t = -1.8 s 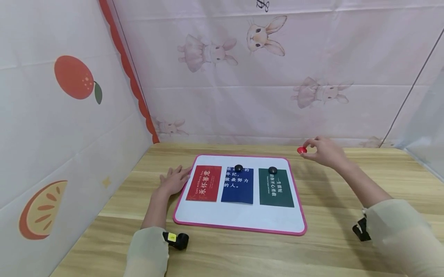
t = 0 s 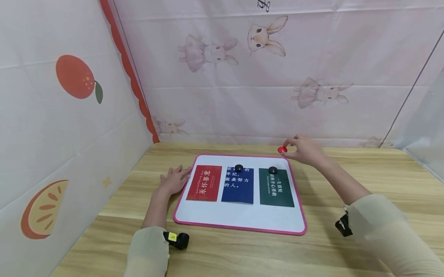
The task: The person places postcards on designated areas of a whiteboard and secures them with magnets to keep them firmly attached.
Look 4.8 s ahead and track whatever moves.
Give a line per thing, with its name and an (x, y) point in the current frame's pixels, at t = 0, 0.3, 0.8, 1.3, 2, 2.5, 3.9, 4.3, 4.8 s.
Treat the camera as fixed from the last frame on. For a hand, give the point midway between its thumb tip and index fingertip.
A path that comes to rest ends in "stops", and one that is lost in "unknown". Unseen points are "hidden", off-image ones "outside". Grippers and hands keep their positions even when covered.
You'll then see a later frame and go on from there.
red round magnet: (282, 150) (278, 150) (273, 151) (267, 149) (258, 149) (253, 150) (242, 150) (239, 152) (234, 153)
right hand: (280, 153) (276, 153) (272, 153) (266, 151) (257, 152) (251, 152) (239, 153) (236, 154) (232, 154)

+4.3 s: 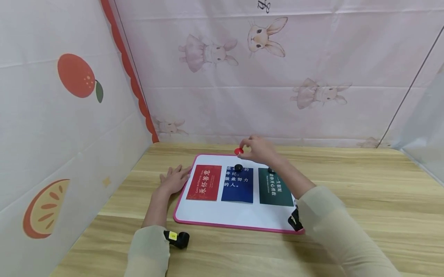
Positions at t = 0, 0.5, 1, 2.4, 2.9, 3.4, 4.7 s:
red round magnet: (239, 152) (233, 152) (230, 154) (216, 159) (212, 161) (210, 162) (208, 166)
right hand: (236, 153) (231, 154) (228, 155) (214, 161) (210, 162) (208, 164) (205, 167)

